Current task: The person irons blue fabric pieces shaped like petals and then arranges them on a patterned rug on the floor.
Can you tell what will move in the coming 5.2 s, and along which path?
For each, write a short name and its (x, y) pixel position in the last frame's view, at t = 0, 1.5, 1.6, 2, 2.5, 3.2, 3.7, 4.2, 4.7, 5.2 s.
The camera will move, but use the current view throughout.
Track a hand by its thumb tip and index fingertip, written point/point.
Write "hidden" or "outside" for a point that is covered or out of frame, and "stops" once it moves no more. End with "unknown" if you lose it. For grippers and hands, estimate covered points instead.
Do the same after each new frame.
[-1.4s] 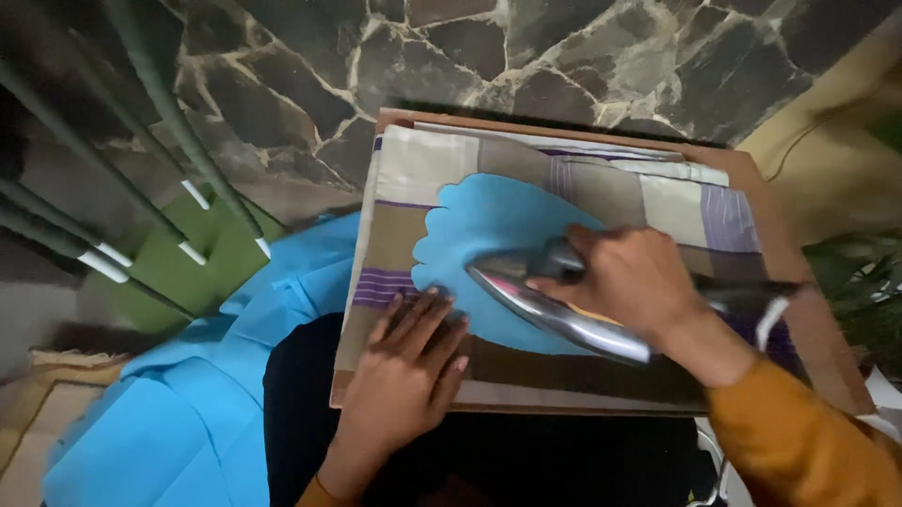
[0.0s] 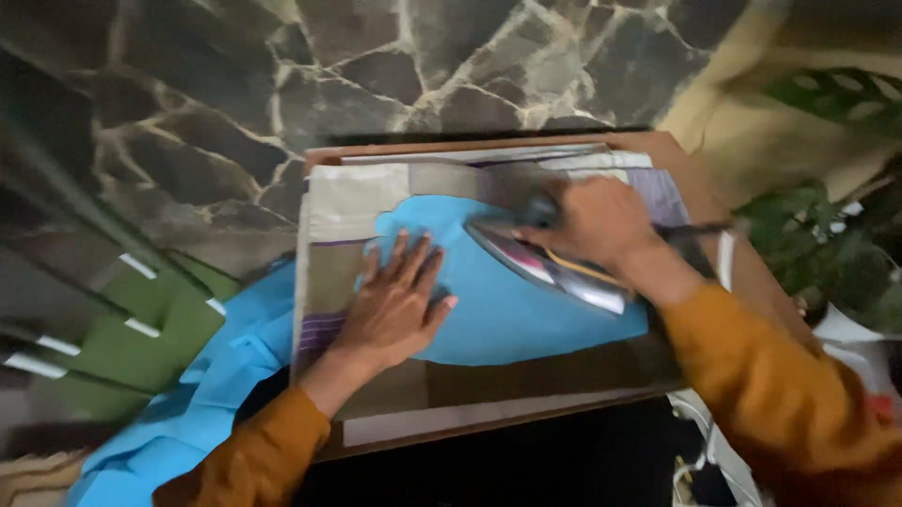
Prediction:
electric clothes iron: (564, 253) (611, 312) (586, 326) (611, 247) (580, 315) (491, 221) (432, 275) (475, 326) (451, 326) (507, 301)
left hand: (453, 299)/(438, 254) (444, 295)/(434, 247) (443, 294)/(432, 247) (428, 290)/(417, 245) (401, 280)/(389, 242) (371, 268)/(359, 229) (309, 243)/(309, 218) (260, 243)/(254, 221) (279, 247)/(293, 223) (391, 280)/(381, 240)
right hand: (528, 236)/(564, 209) (601, 329)/(631, 300) (571, 358)/(592, 323) (570, 238)/(611, 216) (556, 336)/(586, 303) (445, 208)/(484, 189) (380, 265)/(425, 236) (433, 327)/(471, 293) (409, 328)/(441, 293) (467, 294)/(507, 264)

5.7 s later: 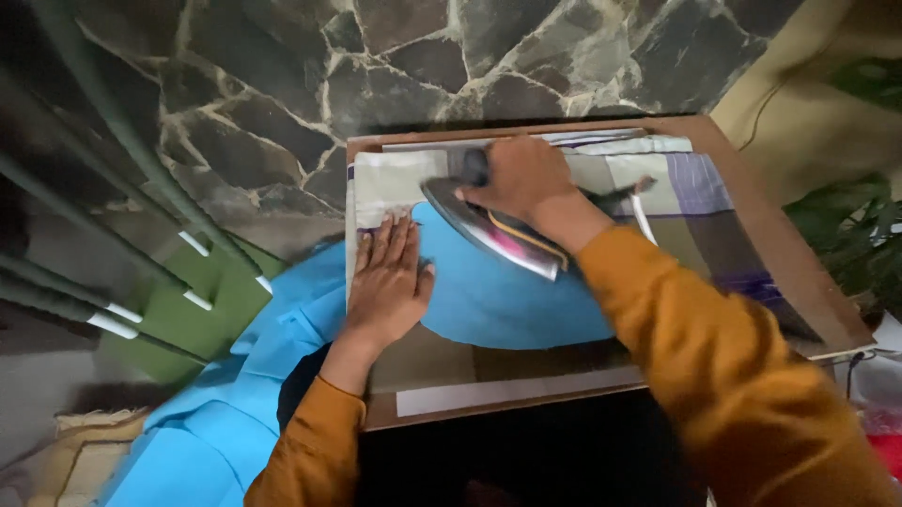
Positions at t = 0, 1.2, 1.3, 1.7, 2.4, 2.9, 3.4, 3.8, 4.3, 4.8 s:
electric clothes iron: (505, 223) (694, 214) (696, 209) (707, 211) (714, 217) (724, 220) (656, 207) (562, 253) (562, 249) (412, 266)
blue scalloped fabric petal: (507, 292) (507, 292) (507, 292) (496, 290) (614, 6) (523, 252) (466, 288) stops
left hand: (430, 265)/(413, 227) (430, 269)/(422, 225) (431, 256)/(425, 221) (457, 223)/(443, 204) outside (468, 336)/(493, 324) (424, 396)/(430, 390) (448, 434)/(435, 378) (436, 417)/(421, 374) (431, 417)/(419, 380)
right hand: (464, 196)/(502, 176) (663, 184)/(695, 151) (666, 182)/(697, 145) (675, 183)/(711, 157) (674, 189)/(707, 173) (672, 188)/(693, 139) (622, 195)/(662, 175) (530, 251)/(583, 230) (538, 247)/(557, 226) (366, 253)/(406, 220)

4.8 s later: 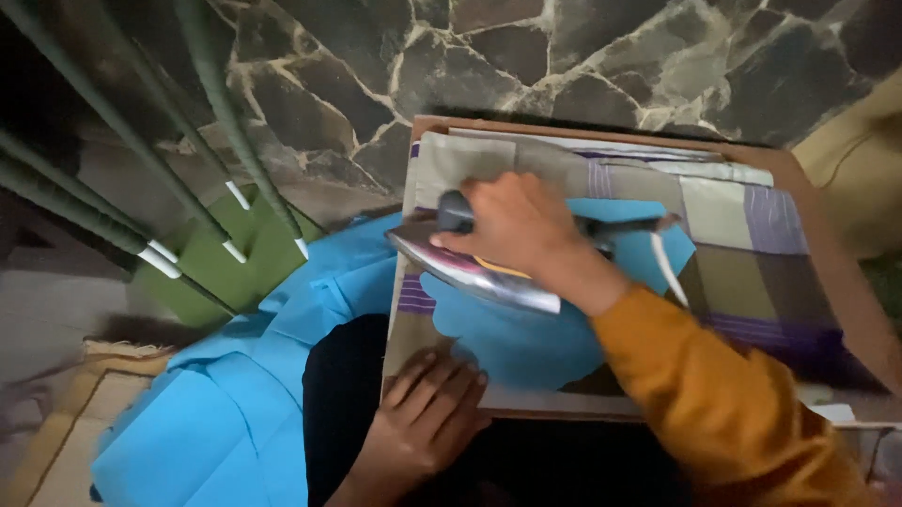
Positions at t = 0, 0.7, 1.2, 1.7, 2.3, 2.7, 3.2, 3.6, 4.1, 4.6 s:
electric clothes iron: (486, 261) (558, 349) (617, 305) (557, 362) (620, 322) (598, 336) (558, 301) (468, 263) (545, 338) (511, 356)
left hand: (486, 415)/(482, 375) (456, 412)/(409, 372) (454, 414)/(402, 370) (446, 416)/(396, 373) (463, 429)/(437, 373) (488, 435)/(473, 373) (492, 420)/(487, 365) (491, 418)/(485, 365) (386, 407)/(376, 366) (337, 402)/(336, 350)
right hand: (444, 240)/(488, 213) (541, 358)/(558, 321) (598, 312)/(615, 287) (561, 394)/(572, 352) (611, 345)/(622, 313) (594, 355)/(598, 316) (530, 301)/(546, 261) (427, 243)/(465, 212) (517, 341)/(542, 307) (487, 361)/(503, 322)

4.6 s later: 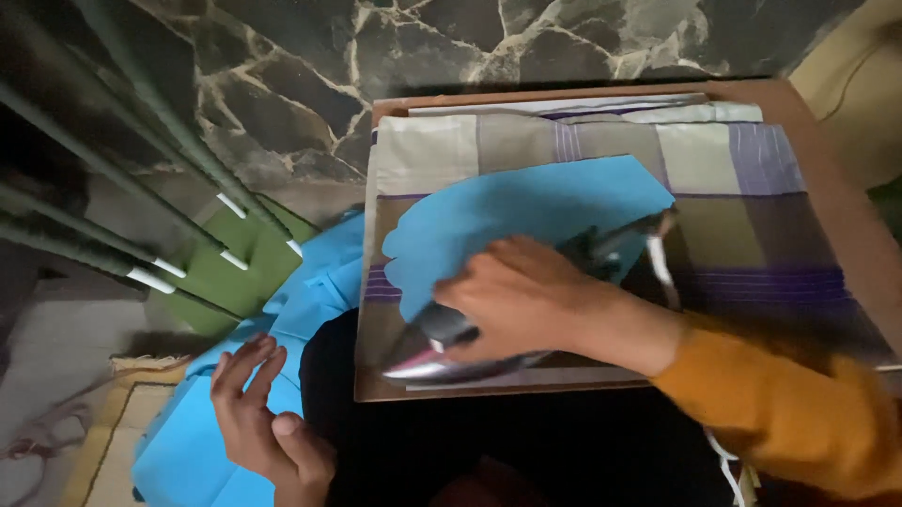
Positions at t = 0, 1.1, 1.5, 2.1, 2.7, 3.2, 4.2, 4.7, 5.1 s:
electric clothes iron: (476, 338) (478, 264) (468, 245) (557, 199) (541, 256) (482, 258) (508, 351) (596, 277) (598, 209)
left hand: (283, 409)/(289, 356) (447, 337)/(396, 274) (441, 339)/(420, 287) (439, 341)/(438, 289) (446, 338)/(433, 286) (417, 336)/(373, 277) (362, 347)/(329, 283) (477, 366)/(458, 299) (477, 366)/(462, 302)
right hand: (452, 346)/(466, 304) (456, 245)/(500, 201) (441, 221)/(490, 194) (516, 176)/(569, 154) (502, 242)/(560, 220) (437, 229)/(485, 207) (487, 351)/(510, 305) (553, 246)/(607, 223) (537, 179)/(589, 153)

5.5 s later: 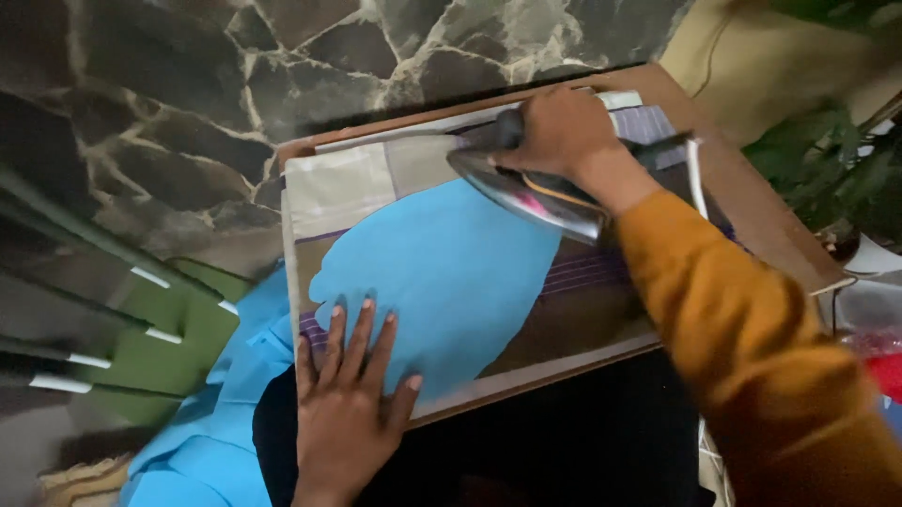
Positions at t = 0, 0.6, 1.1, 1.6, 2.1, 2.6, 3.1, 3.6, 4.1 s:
electric clothes iron: (538, 183) (576, 169) (636, 162) (712, 153) (712, 153) (712, 153) (648, 161) (624, 139) (498, 203)
blue scalloped fabric petal: (440, 282) (440, 282) (440, 282) (448, 282) (432, 258) (453, 161) (448, 260) stops
left hand: (418, 380)/(392, 318) (417, 381)/(392, 322) (414, 392)/(391, 329) (372, 294)/(345, 243) (345, 237)/(320, 214) (362, 267)/(381, 248) (402, 363)/(420, 341) (434, 402)/(427, 367) (422, 400)/(417, 368)
right hand: (500, 159)/(542, 130) (526, 153)/(574, 125) (573, 139)/(618, 109) (585, 120)/(590, 99) (526, 165)/(503, 145) (630, 130)/(611, 122) (632, 143)/(635, 95) (602, 111)/(622, 86) (457, 193)/(502, 161)

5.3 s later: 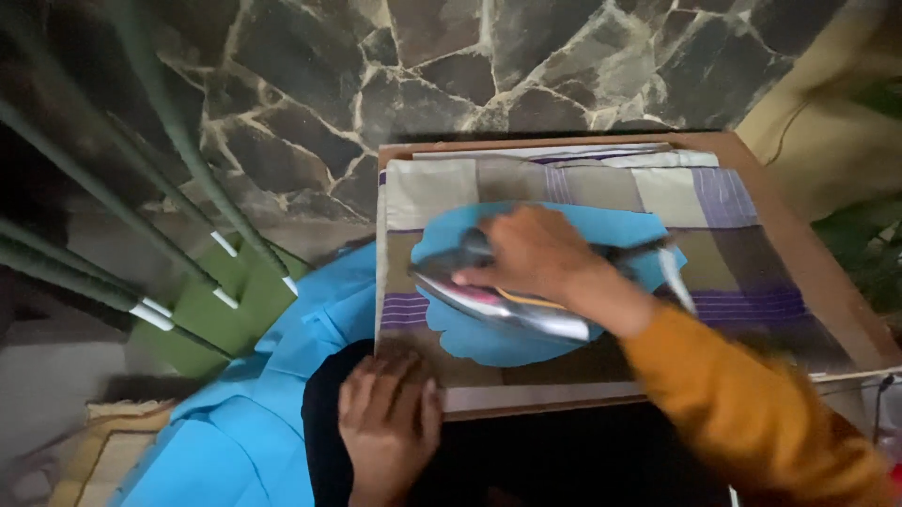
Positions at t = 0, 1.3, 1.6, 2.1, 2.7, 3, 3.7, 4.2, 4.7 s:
electric clothes iron: (507, 292) (641, 317) (585, 333) (491, 284) (567, 335) (583, 298) (532, 268) (530, 229) (625, 256)
left hand: (432, 382)/(431, 363) (427, 386)/(395, 341) (432, 391)/(391, 341) (446, 405)/(417, 354) (475, 389)/(458, 342) (526, 397)/(498, 337) (522, 400)/(501, 341) stops
right hand: (462, 279)/(496, 249) (619, 329)/(625, 287) (559, 342)/(574, 301) (436, 270)/(487, 251) (511, 335)/(555, 300) (535, 278)/(579, 259) (480, 254)/(531, 234) (484, 206)/(526, 188) (582, 223)/(618, 219)

